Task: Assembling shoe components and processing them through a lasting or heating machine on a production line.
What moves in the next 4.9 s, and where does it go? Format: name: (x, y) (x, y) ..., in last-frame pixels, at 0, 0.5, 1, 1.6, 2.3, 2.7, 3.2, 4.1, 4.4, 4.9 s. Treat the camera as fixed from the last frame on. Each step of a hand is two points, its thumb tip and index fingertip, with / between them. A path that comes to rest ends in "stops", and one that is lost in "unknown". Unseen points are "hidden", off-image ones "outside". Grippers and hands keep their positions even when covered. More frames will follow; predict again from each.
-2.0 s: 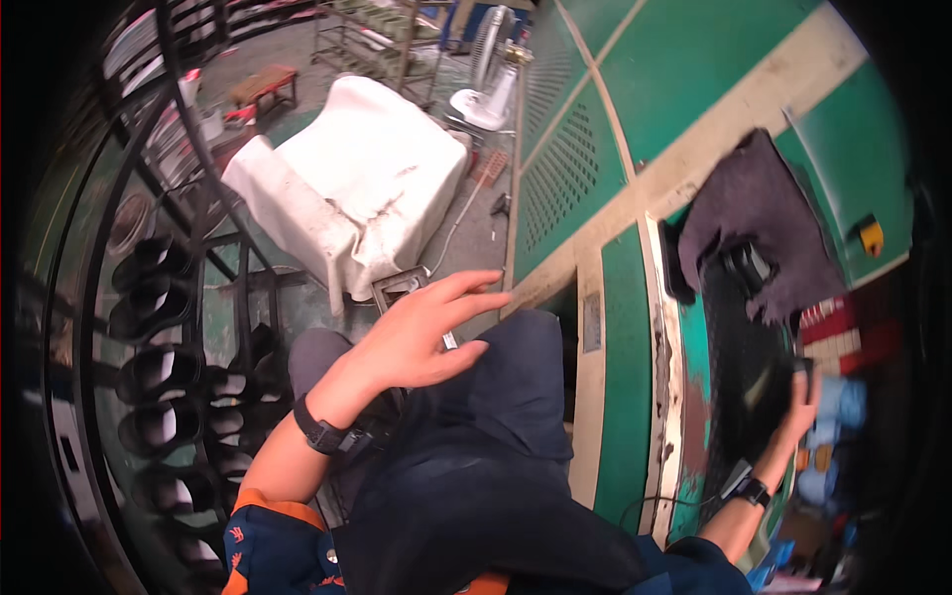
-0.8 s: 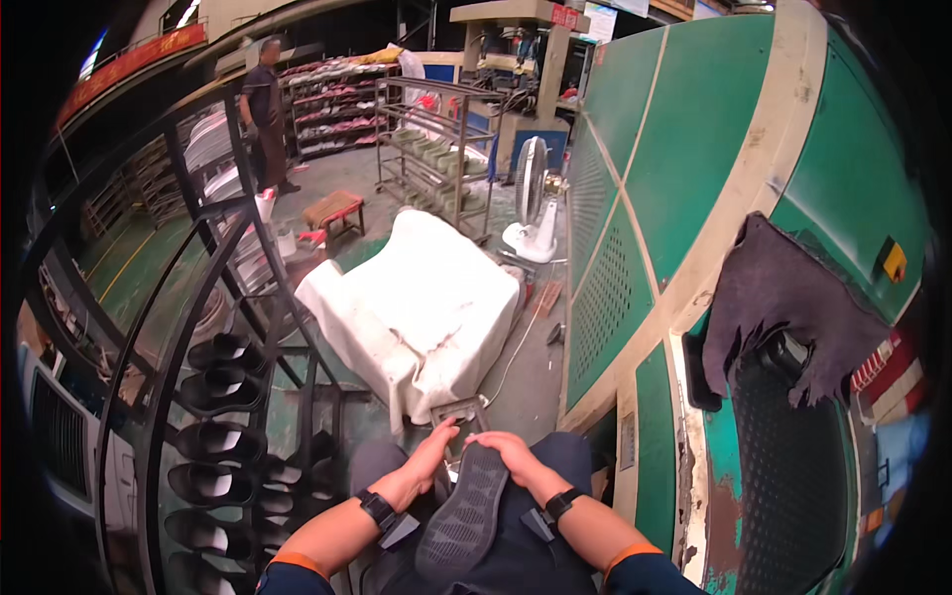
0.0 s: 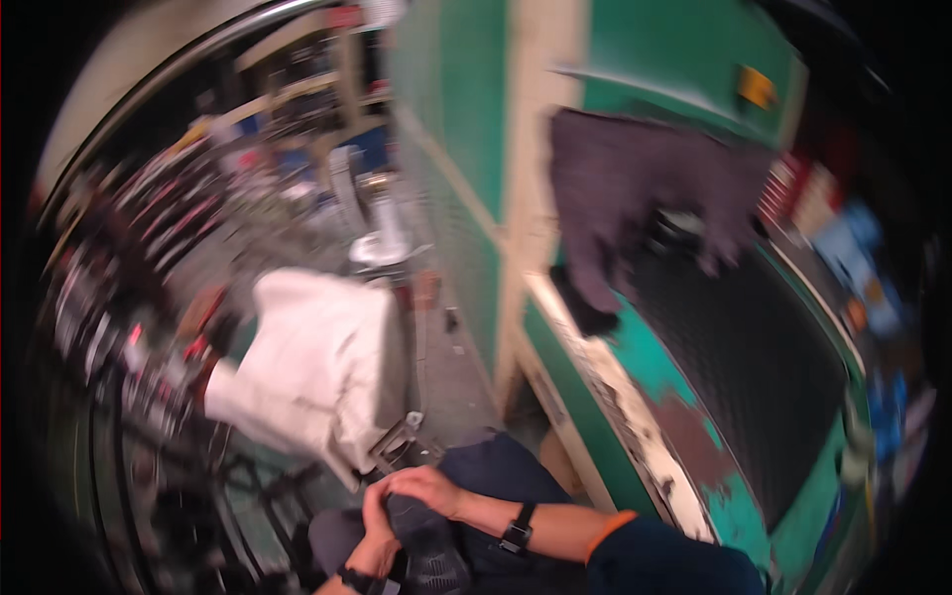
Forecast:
black slip-on shoe: (425, 544) (394, 497) (398, 511) (434, 541) (255, 564) (315, 563) (89, 484) (98, 466) stops
olive green shoe last: hidden hidden hidden hidden (328, 337) (270, 382) stops
left hand: (379, 479)/(402, 473) (355, 497)/(377, 471) (389, 489)/(414, 478) (410, 570)/(419, 546) outside/(262, 569) outside/(280, 574) (112, 470)/(91, 458) (392, 523)/(390, 512) unknown
right hand: (392, 484)/(382, 491) (418, 408)/(392, 431) (399, 419)/(379, 431) (421, 463)/(414, 469) (350, 365)/(337, 379) (298, 532)/(283, 562) (294, 490)/(277, 482) (663, 220)/(676, 213) (663, 236)/(688, 231) (697, 290)/(717, 254)

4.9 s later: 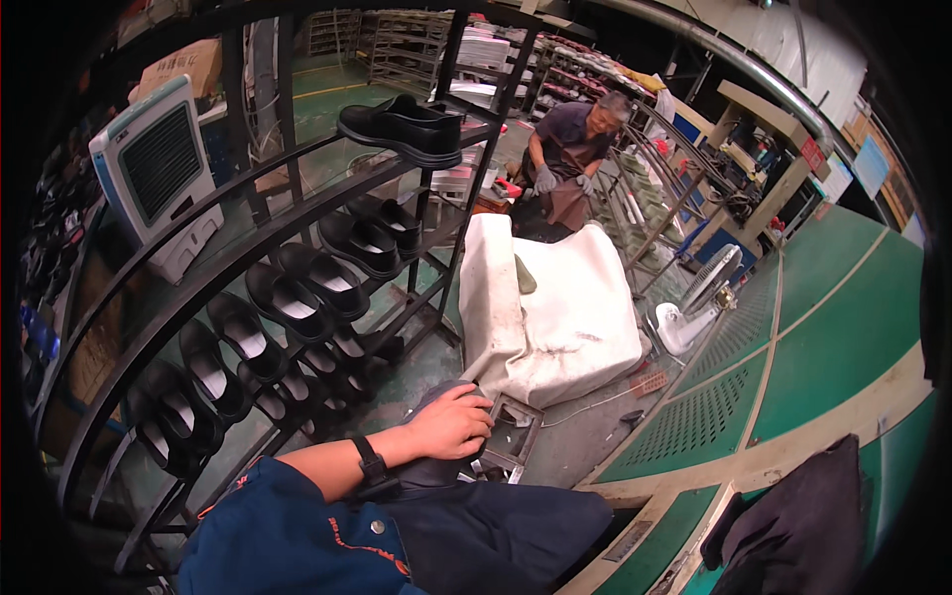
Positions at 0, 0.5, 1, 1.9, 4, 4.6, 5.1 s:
black slip-on shoe: hidden hidden (532, 505) (479, 499) (482, 494) (486, 485) (490, 487)
left hand: (480, 442)/(486, 435) (600, 516)/(652, 477) (524, 474)/(533, 499) (534, 449)/(530, 460) (539, 436)/(537, 462) (537, 443)/(535, 459) (535, 443)/(541, 454)
right hand: outside outside (584, 493)/(591, 475) (556, 467)/(546, 462) (549, 463)/(531, 451) (547, 460)/(528, 451) (549, 459)/(530, 441)

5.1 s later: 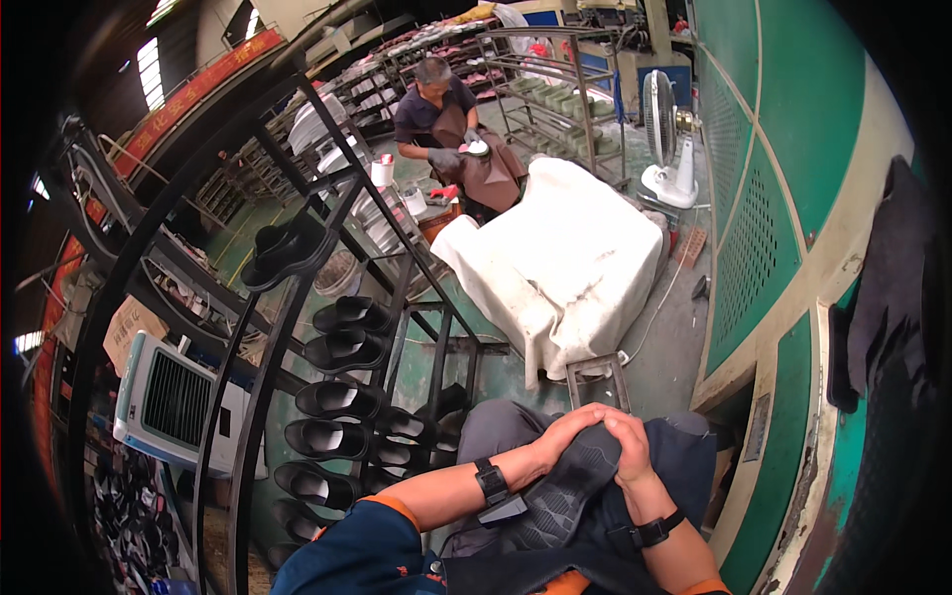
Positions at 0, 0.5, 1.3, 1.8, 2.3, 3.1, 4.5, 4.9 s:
black slip-on shoe: (565, 485) (577, 437) (565, 482) (519, 405) (411, 427) (257, 294) hidden hidden
olive green shoe last: hidden hidden hidden (628, 428) (512, 253) (512, 253) hidden hidden
left hand: (596, 407)/(611, 411) (555, 440)/(579, 433) (527, 481)/(583, 492) (450, 491)/(518, 440) (398, 515)/(380, 429) (286, 289)/(274, 277) (521, 434)/(526, 409) (528, 439)/(534, 414)
right hand: (615, 417)/(589, 409) (637, 362)/(607, 372) (619, 385)/(604, 384) (664, 423)/(611, 427) (535, 342)/(507, 363) (467, 408)/(455, 391) (880, 235)/(878, 224) (888, 287)/(894, 294)

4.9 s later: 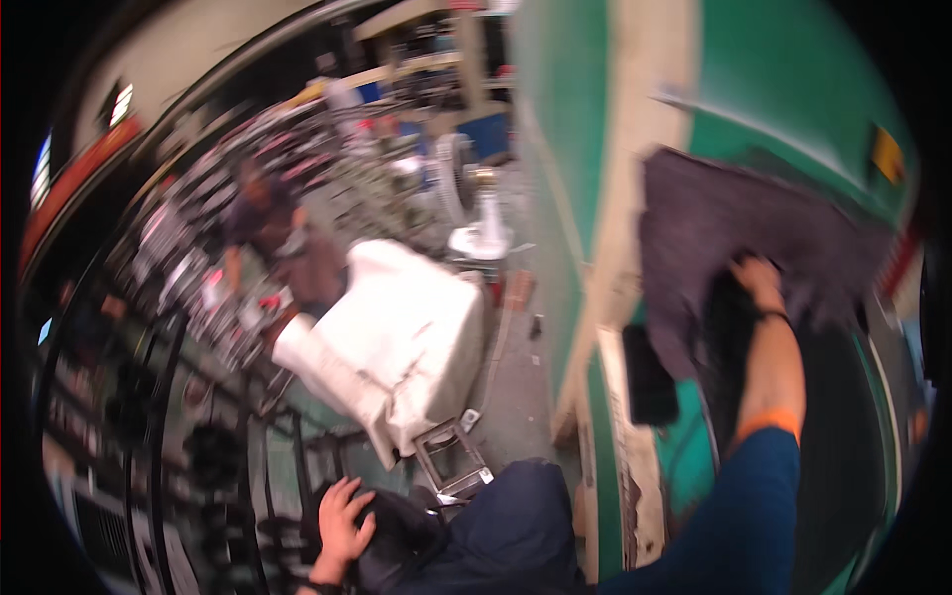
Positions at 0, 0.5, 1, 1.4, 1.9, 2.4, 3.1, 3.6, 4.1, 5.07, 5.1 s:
black slip-on shoe: hidden hidden hidden (770, 493) (482, 545) (470, 535) (479, 522) (479, 530) (458, 534) (448, 515) (445, 514)
left hand: (374, 519)/(371, 496) (387, 510)/(383, 489) (395, 507)/(394, 483) (453, 569)/(456, 457) (435, 527)/(460, 531) (446, 483)/(447, 465) (453, 473)/(475, 479) (448, 477)/(477, 474) (431, 459)/(463, 465) (408, 509)/(437, 513) (406, 517)/(434, 518)

